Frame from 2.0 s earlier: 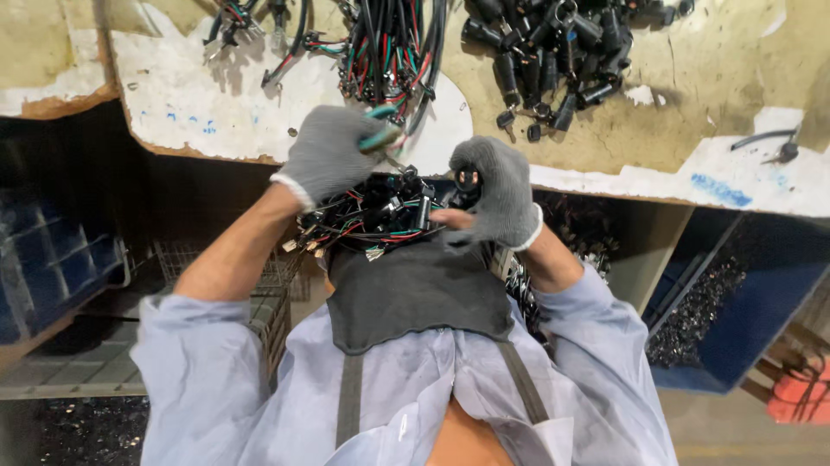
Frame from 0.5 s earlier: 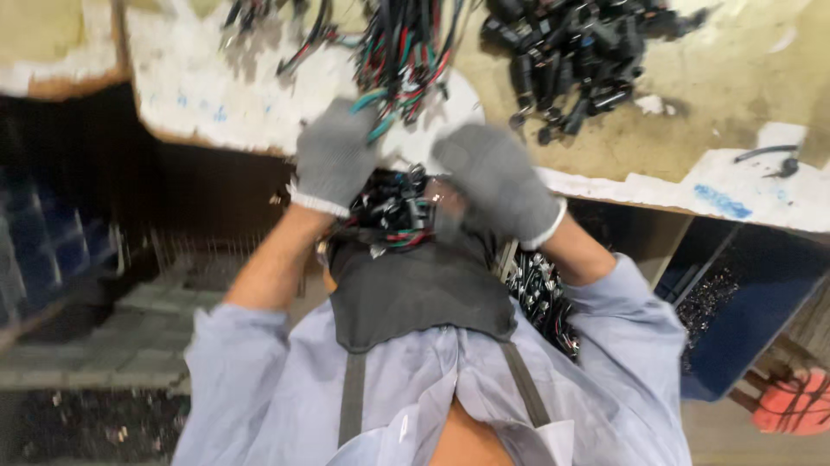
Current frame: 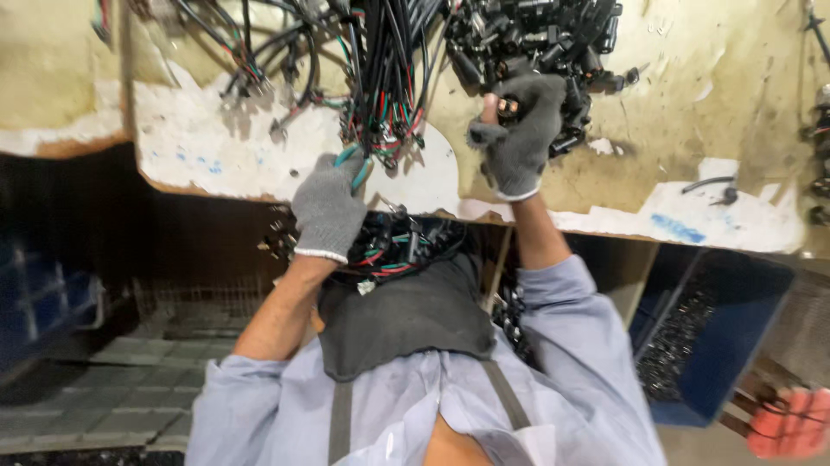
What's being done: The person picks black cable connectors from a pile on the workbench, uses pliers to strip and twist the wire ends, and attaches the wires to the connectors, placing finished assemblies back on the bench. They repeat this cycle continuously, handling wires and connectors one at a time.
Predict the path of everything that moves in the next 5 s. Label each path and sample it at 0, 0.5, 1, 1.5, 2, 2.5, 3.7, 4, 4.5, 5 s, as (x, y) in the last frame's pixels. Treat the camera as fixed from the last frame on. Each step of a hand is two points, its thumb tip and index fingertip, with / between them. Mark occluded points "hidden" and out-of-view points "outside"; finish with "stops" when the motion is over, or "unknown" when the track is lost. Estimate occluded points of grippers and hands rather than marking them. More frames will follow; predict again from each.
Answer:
teal-handled pliers: (354, 166) (364, 205) (305, 273) (408, 147) (360, 168) (375, 174) (385, 221) (381, 213) (268, 242) (361, 164)
black cylindrical connector: hidden hidden hidden hidden (470, 121) (467, 182) hidden hidden hidden hidden
black cable with colored wires: hidden (405, 166) (371, 181) hidden hidden hidden hidden hidden hidden hidden
black cable with colored wires: hidden hidden hidden hidden hidden (423, 100) (441, 154) (456, 169) (425, 186) (360, 298)
left hand: (366, 176)/(360, 160) (390, 224)/(394, 200) (363, 294)/(368, 273) (419, 168)/(414, 147) (366, 180)/(363, 167) (384, 185)/(380, 170) (409, 244)/(400, 220) (407, 233)/(401, 221) (363, 260)/(355, 242) (382, 186)/(372, 176)
right hand: (483, 93)/(500, 83) (393, 260)/(405, 208) (395, 273)/(404, 253) (396, 304)/(398, 266) (455, 138)/(476, 114) (468, 197)/(456, 159) (390, 253)/(391, 212) (404, 268)/(426, 223) (387, 265)/(396, 235) (404, 305)/(400, 270)

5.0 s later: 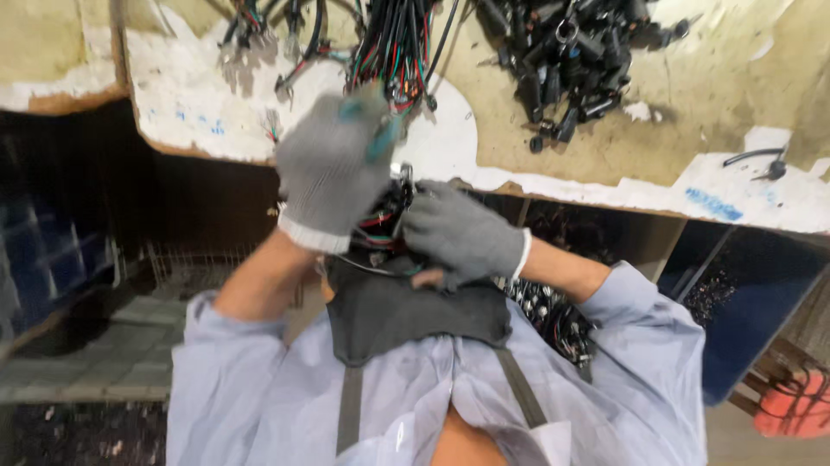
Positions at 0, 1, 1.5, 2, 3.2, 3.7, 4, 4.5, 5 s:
teal-handled pliers: (373, 123) (386, 133) (268, 130) (392, 182) (400, 132) (408, 113) (405, 110) (281, 125) (385, 146)
black cylindrical connector: hidden hidden hidden hidden hidden (514, 81) (499, 92) hidden hidden
black cable with colored wires: hidden hidden (356, 71) (451, 129) hidden hidden hidden hidden hidden
black cable with colored wires: hidden hidden hidden hidden hidden hidden hidden (359, 34) (457, 110)
left hand: (395, 149)/(385, 138) (382, 146)/(384, 126) (315, 154)/(322, 124) (428, 201)/(444, 169) (395, 141)/(386, 139) (415, 142)/(408, 120) (414, 130)/(413, 114) (358, 143)/(353, 99) (425, 173)/(437, 138)
right hand: (416, 276)/(412, 239) (520, 61)/(556, 46) (459, 184)/(463, 178) (436, 218)/(441, 166) (460, 172)/(479, 141) (502, 94)/(523, 68) (492, 104)/(512, 68) (457, 178)/(466, 166) (424, 220)/(436, 149)

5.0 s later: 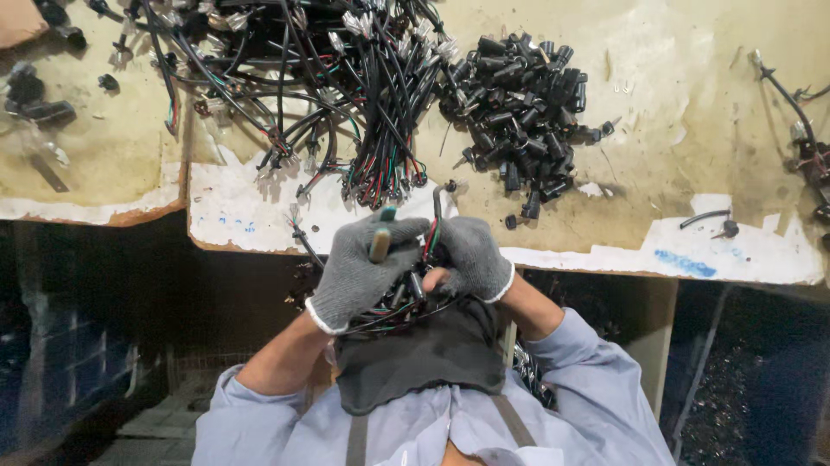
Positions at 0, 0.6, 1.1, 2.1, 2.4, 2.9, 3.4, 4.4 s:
teal-handled pliers: (381, 236) (362, 310) (449, 457) (393, 224) (361, 217) (392, 263) (359, 349) (391, 151)
black cylindrical connector: hidden hidden hidden (510, 164) (473, 238) hidden hidden hidden
black cable with colored wires: (437, 205) (404, 219) (361, 296) hidden hidden hidden hidden hidden
black cable with colored wires: hidden hidden hidden (395, 170) (402, 170) (413, 202) (403, 231) (351, 297)
left hand: (415, 254)/(422, 226) (419, 365)/(425, 349) (449, 419)/(467, 380) (408, 248)/(391, 227) (394, 233)/(392, 208) (405, 278)/(410, 250) (429, 352)/(433, 329) (405, 151)/(375, 149)
right hand: (420, 296)/(425, 236) (398, 305)/(402, 285) (402, 355)/(399, 325) (490, 156)/(510, 149) (454, 225)/(463, 216) (420, 310)/(422, 257) (424, 323)/(430, 294) (427, 351)/(405, 332)

